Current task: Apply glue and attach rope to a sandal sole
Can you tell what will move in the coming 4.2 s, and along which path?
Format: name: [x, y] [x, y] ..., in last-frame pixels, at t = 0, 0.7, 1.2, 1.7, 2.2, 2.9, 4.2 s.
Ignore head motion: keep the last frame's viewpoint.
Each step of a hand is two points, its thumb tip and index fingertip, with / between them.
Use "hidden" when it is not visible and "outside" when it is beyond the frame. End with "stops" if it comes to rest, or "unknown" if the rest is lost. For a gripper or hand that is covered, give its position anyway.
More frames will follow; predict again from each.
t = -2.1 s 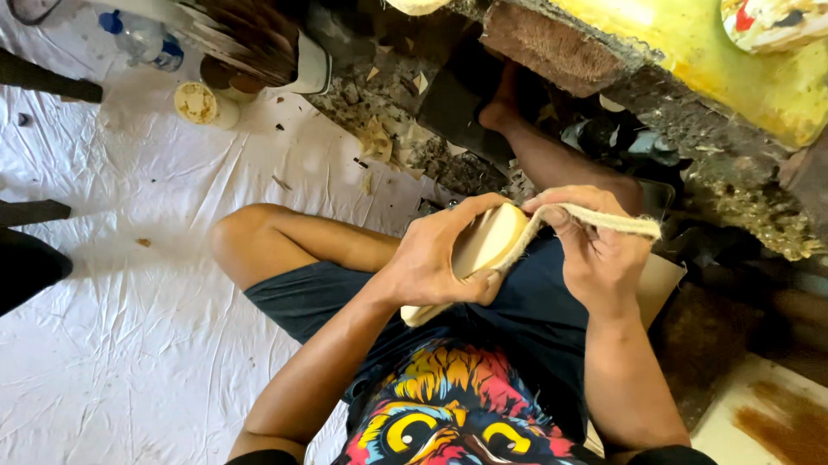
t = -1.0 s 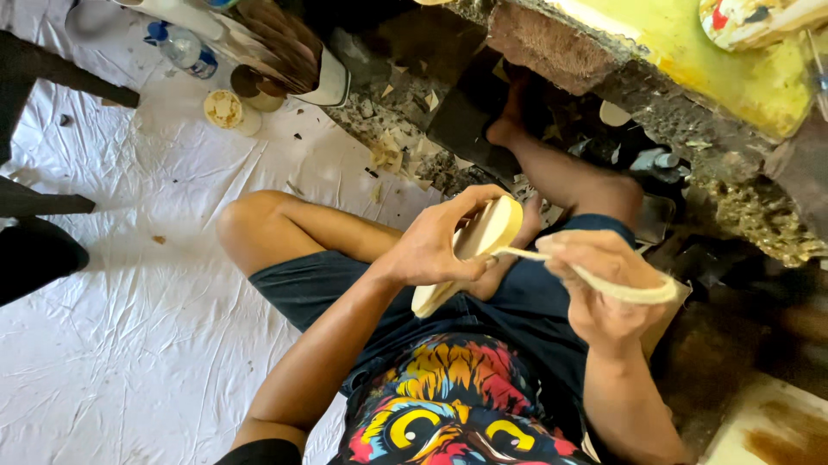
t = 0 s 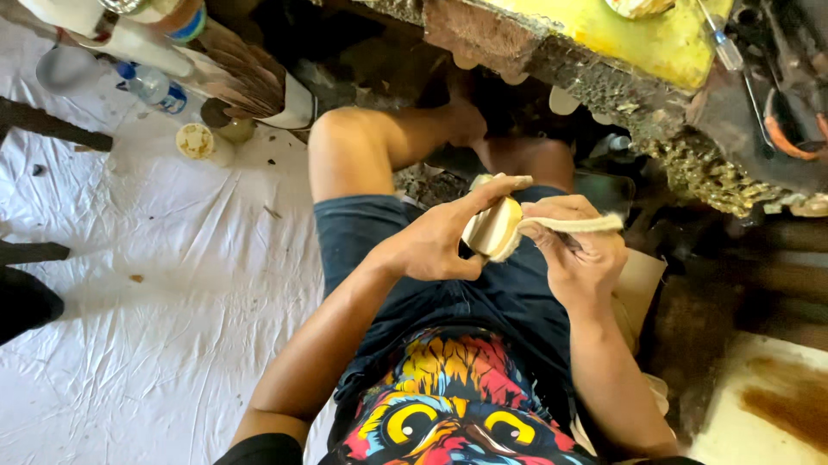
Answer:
cream sandal sole: [493, 225] [490, 234] [487, 213] [458, 229] [454, 234] [438, 237] [441, 243]
braided jute rope strip: [543, 223] [545, 214] [538, 220] [513, 261] [504, 252] [480, 270] [473, 175]
left hand: [486, 262]/[526, 177] [495, 271]/[522, 191] [498, 241]/[509, 197] [471, 271]/[479, 244] [461, 277]/[470, 248] [433, 283]/[437, 256] [443, 162]/[441, 129]
right hand: [523, 219]/[529, 213] [522, 211]/[526, 214] [513, 217]/[521, 209] [502, 253]/[509, 251] [487, 249]/[488, 250] [466, 267]/[471, 263] [472, 176]/[471, 155]

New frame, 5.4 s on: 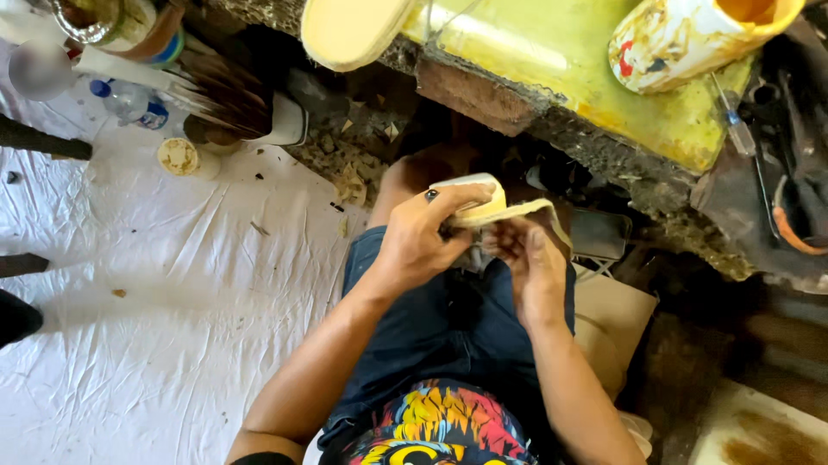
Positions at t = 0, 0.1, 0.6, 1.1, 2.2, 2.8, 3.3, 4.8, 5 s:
cream sandal sole: [474, 196] [475, 204] [484, 230] [483, 232] [476, 223] [480, 222] [482, 220] [491, 265] [497, 288]
braided jute rope strip: [515, 211] [506, 224] [501, 275] [503, 281] [486, 262] [484, 260] [489, 254] [490, 303] [490, 315]
left hand: [469, 226]/[486, 198] [463, 237]/[473, 215] [462, 275]/[477, 256] [459, 280]/[474, 257] [449, 287]/[448, 262] [442, 290]/[445, 266] [442, 280]/[442, 254] [431, 337]/[433, 288] [455, 336]/[457, 304]
right hand: [536, 234]/[504, 222] [523, 228]/[504, 211] [486, 280]/[491, 269] [488, 280]/[497, 274] [474, 270]/[479, 269] [465, 268]/[474, 269] [478, 261]/[488, 255] [465, 318]/[476, 311] [473, 327]/[474, 320]

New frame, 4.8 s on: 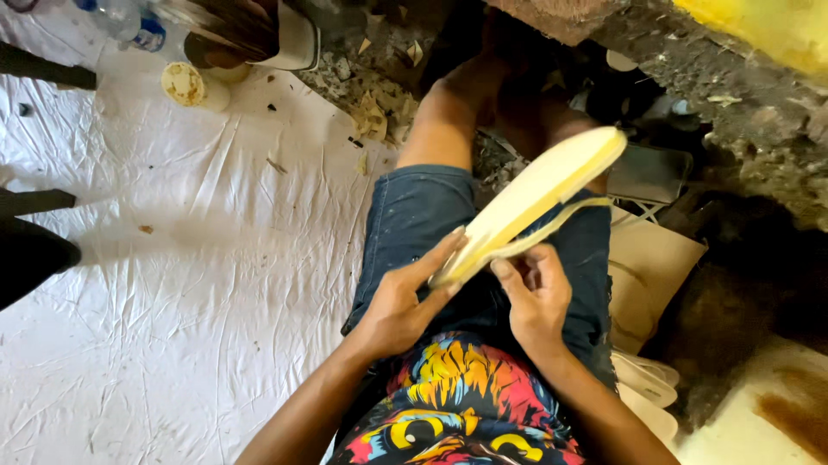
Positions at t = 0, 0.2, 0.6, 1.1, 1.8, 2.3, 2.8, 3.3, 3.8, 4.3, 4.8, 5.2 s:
cream sandal sole: [530, 201] [535, 229] [544, 221] [539, 219] [533, 223] [547, 209] [512, 216] [486, 260] [477, 242] [487, 248] stops
braided jute rope strip: [524, 244] [522, 258] [537, 243] [547, 244] [544, 239] [550, 231] [555, 193] [517, 238] [506, 232] [516, 236] [517, 217] [533, 245]
left hand: [457, 282]/[461, 229] [483, 281]/[487, 246] [491, 265]/[500, 235] [488, 269]/[499, 237] [485, 270]/[497, 239] [518, 242]/[512, 224] [460, 252]/[483, 217] [414, 195]/[452, 172] [461, 178]/[453, 186] [473, 184]/[462, 195] [477, 173]/[478, 153] [479, 154]/[490, 169]
right hand: [495, 261]/[507, 253] [503, 270]/[504, 263] [535, 253]/[538, 245] [541, 246]/[554, 242] [540, 243]/[552, 243] [535, 235]/[546, 240] [586, 244]/[597, 273] [525, 257]/[517, 231] [511, 244]/[503, 212] [500, 252]/[504, 198] [491, 222]/[500, 162] [488, 178]/[484, 141]

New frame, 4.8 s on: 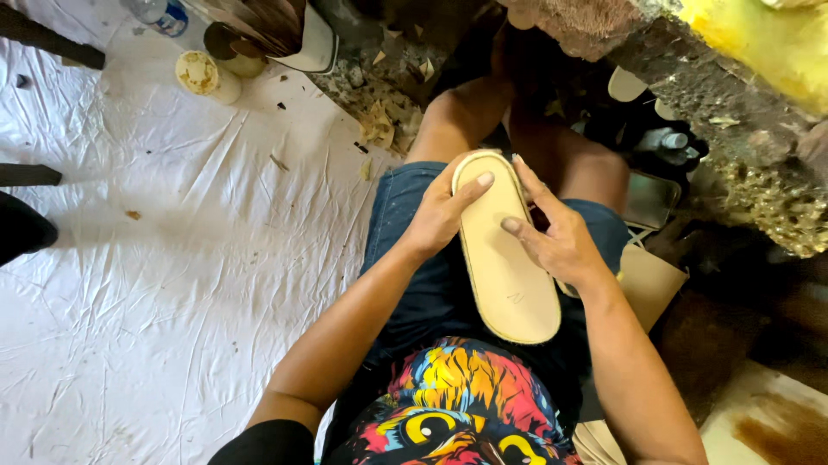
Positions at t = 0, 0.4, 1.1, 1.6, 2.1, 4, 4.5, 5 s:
cream sandal sole: [505, 248] [507, 246] [499, 214] [491, 254] [501, 215] [546, 217] stops
braided jute rope strip: [530, 220] [547, 245] [548, 212] [533, 232] [549, 227] [592, 227] [584, 217] [578, 224]
orange-handled scissors: hidden hidden hidden hidden hidden [662, 350] [570, 318] [569, 313]
left hand: [499, 173]/[499, 156] [503, 155]/[510, 171] [447, 159]/[448, 137] [462, 258]/[470, 215] [505, 226]/[520, 196] [570, 232]/[574, 207] [568, 226]/[566, 209] [569, 231]/[570, 213]
right hand: [504, 225]/[517, 169] [508, 179]/[507, 144] [561, 258]/[577, 218] [547, 242]/[552, 219] [571, 237]/[578, 231] [700, 335]/[678, 338] [558, 317]/[540, 330] [552, 309]/[543, 324]

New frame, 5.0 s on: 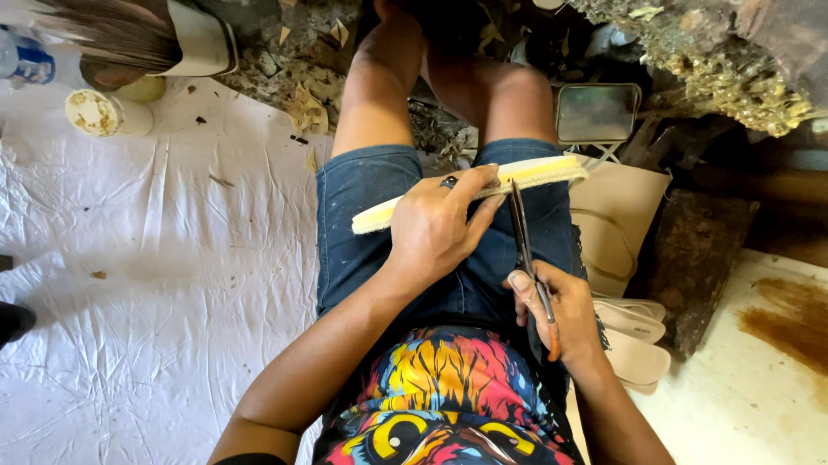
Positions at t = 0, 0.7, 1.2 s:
orange-handled scissors: [532, 274] [522, 258] [519, 252]
right hand: [512, 276]/[508, 292] [503, 257]/[507, 271] [501, 249]/[504, 269]

